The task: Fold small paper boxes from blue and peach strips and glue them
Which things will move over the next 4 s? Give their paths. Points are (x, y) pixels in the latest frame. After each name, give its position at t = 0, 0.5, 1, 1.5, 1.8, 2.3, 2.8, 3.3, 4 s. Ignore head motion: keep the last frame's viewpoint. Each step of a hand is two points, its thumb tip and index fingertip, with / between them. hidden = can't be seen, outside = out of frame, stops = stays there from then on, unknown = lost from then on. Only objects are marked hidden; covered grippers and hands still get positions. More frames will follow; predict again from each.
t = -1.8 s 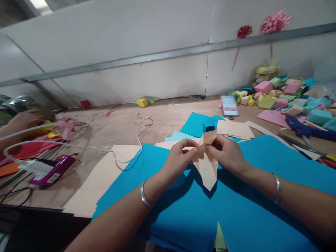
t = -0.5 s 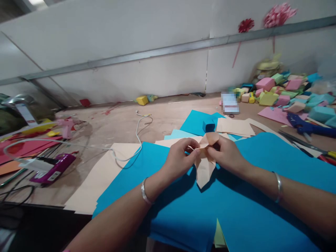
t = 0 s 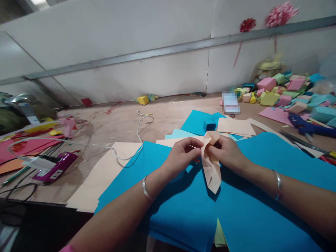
peach folded paper box: (211, 161) (209, 165) (209, 168) (210, 169) (210, 168) (208, 169) (207, 167) (210, 166) (206, 168)
left hand: (204, 151)/(203, 148) (205, 150)/(200, 151) (202, 153)/(201, 154) (203, 154)/(203, 154) (205, 156)/(202, 153) (201, 154)/(202, 152) (200, 153)/(199, 152) (204, 144)/(200, 150) (202, 157)/(202, 154)
right hand: (209, 148)/(209, 148) (206, 154)/(204, 153) (206, 155)/(209, 159) (211, 156)/(207, 159) (207, 155)/(210, 159) (205, 158)/(208, 160) (204, 154)/(202, 154) (205, 150)/(210, 154) (204, 155)/(206, 161)

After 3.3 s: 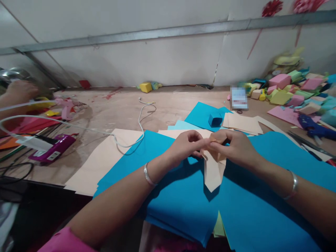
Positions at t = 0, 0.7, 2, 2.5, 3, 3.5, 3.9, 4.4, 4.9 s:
peach folded paper box: (214, 160) (209, 162) (211, 153) (214, 153) (216, 150) (214, 150) (215, 151) (217, 150) (217, 149)
left hand: (210, 137)/(205, 143) (206, 150)/(206, 148) (209, 142)/(212, 139) (207, 147)/(215, 138) (212, 150)/(215, 138) (212, 148)/(217, 140) (213, 147)/(218, 142) (212, 146)/(218, 142) (211, 144)/(217, 142)
right hand: (210, 143)/(214, 148) (209, 148)/(210, 155) (213, 142)/(207, 141) (216, 140)/(211, 142) (217, 144)/(216, 144) (215, 140)/(210, 140) (214, 140)/(211, 142) (213, 141)/(211, 140) (214, 139)/(216, 142)

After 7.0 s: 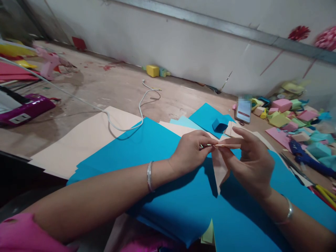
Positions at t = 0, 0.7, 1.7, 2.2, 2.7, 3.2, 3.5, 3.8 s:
peach folded paper box: (220, 161) (213, 160) (211, 172) (213, 162) (210, 161) (208, 164) stops
left hand: (215, 147)/(222, 146) (208, 148)/(211, 148) (204, 153)/(205, 155) (205, 148)/(207, 148) (202, 147)/(211, 148) (206, 151)/(212, 152) (207, 151)/(208, 148) (208, 149)/(210, 146)
right hand: (222, 149)/(233, 129) (221, 144)/(220, 141) (215, 152)/(210, 147) (219, 148)/(213, 147) (220, 145)/(213, 144) (217, 147)/(211, 148) (219, 145)/(215, 146) (216, 148)/(212, 146)

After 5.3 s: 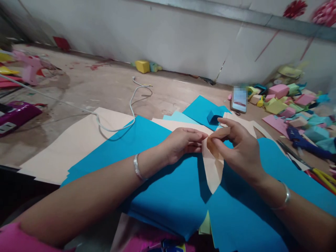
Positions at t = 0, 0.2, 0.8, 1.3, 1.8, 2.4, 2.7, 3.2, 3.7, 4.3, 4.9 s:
peach folded paper box: (213, 157) (214, 158) (219, 162) (217, 166) (211, 169) (212, 172) (208, 176) (202, 178) (201, 178) (210, 143) (207, 137)
left hand: (206, 139)/(210, 139) (211, 143)/(210, 141) (216, 142)/(210, 145) (211, 146)/(208, 150) (200, 149)/(203, 151) (203, 151)/(203, 153) (198, 155)/(199, 154) (195, 154)/(199, 152) (197, 154)/(206, 140) (203, 143)/(207, 126) (208, 145)/(212, 138)
right hand: (215, 139)/(217, 121) (215, 141)/(216, 119) (214, 141)/(214, 144) (219, 148)/(216, 152) (214, 155)/(211, 155) (212, 148)/(211, 155) (214, 154)/(213, 163) (214, 156)/(211, 163) (210, 160)/(208, 161) (216, 140)/(218, 145) (209, 136)/(212, 149)

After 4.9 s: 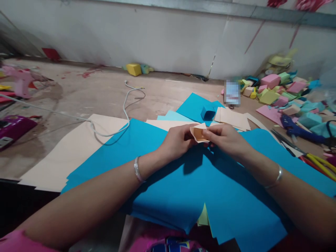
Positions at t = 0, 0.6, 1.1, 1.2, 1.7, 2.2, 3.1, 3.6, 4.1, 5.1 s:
peach folded paper box: (200, 134) (200, 132) (202, 128) (203, 126) (197, 129) (197, 131) (203, 131) (203, 130) (202, 135) (199, 135)
left hand: (201, 141)/(205, 133) (200, 142)/(202, 138) (201, 150)/(202, 149) (201, 147)/(206, 142) (199, 137)/(201, 132) (202, 143)/(200, 136) (206, 141)/(202, 132) (201, 132)/(200, 130) (200, 133)/(200, 133) (198, 129)/(205, 126)
right hand: (201, 133)/(206, 145) (203, 136)/(202, 133) (209, 132)/(210, 130) (209, 131)/(212, 132) (206, 135)/(206, 133) (203, 133)/(200, 134) (205, 133)/(204, 129) (200, 135)/(198, 128) (205, 133)/(199, 132) (203, 135)/(200, 129)

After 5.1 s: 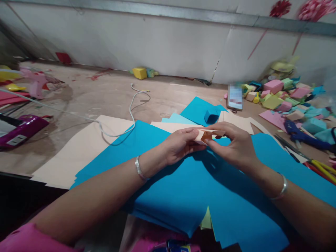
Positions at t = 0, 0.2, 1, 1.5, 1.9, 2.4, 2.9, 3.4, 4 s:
peach folded paper box: (204, 138) (207, 140) (209, 146) (211, 144) (210, 141) (209, 144) (209, 144) (211, 151) (207, 148)
left hand: (202, 132)/(210, 129) (205, 134)/(211, 135) (208, 144)/(208, 140) (211, 135)/(215, 137) (205, 132)/(211, 132) (210, 135)/(213, 137) (210, 137)/(211, 130) (212, 142)/(213, 135) (209, 136)/(217, 140)
right hand: (208, 138)/(205, 132) (213, 136)/(209, 135) (217, 140)/(208, 137) (213, 134)/(219, 139) (216, 135)/(210, 137) (215, 135)/(215, 138) (214, 138)/(215, 144) (220, 148)/(220, 155) (215, 140)/(213, 147)

